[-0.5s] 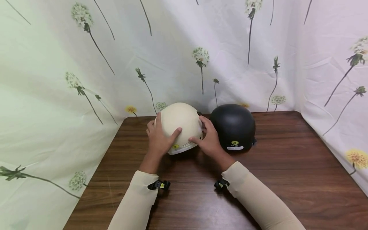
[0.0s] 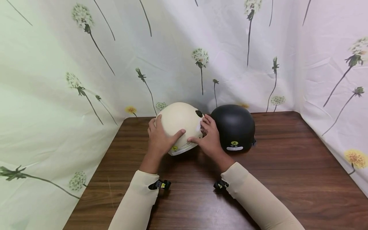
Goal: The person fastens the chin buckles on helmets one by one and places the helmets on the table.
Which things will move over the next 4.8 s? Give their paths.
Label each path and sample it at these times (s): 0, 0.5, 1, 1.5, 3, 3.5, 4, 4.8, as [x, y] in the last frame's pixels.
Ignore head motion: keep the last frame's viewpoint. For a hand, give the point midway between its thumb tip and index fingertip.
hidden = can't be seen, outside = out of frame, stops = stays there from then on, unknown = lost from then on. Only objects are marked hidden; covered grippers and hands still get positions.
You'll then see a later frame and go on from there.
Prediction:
right hand: [187, 128] [186, 127] [188, 124] [188, 123] [181, 128] [179, 132] stops

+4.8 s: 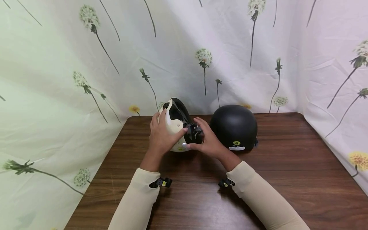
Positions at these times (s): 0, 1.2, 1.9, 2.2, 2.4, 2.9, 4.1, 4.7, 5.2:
left hand: [168, 119] [155, 124] [152, 126] [149, 125] [150, 126] [147, 127] [148, 130] [150, 129] [151, 125]
right hand: [183, 131] [184, 132] [187, 131] [188, 131] [189, 130] [192, 129] [193, 127] stops

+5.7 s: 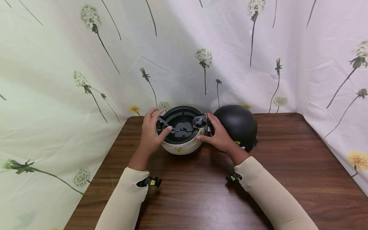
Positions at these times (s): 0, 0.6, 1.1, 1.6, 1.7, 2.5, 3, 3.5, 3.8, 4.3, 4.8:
left hand: [160, 118] [183, 114] [190, 114] [193, 116] stops
right hand: [195, 124] [195, 123] [195, 121] [195, 122] [195, 121] [198, 121] stops

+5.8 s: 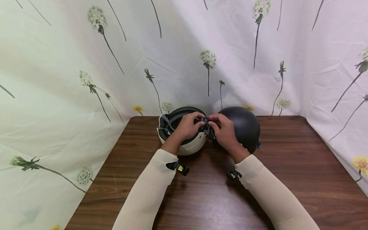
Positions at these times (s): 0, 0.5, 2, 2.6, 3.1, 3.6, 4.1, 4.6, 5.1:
left hand: [197, 120] [195, 118] [189, 117] [191, 117] [189, 115] [189, 115] [187, 116] [184, 115] [183, 115]

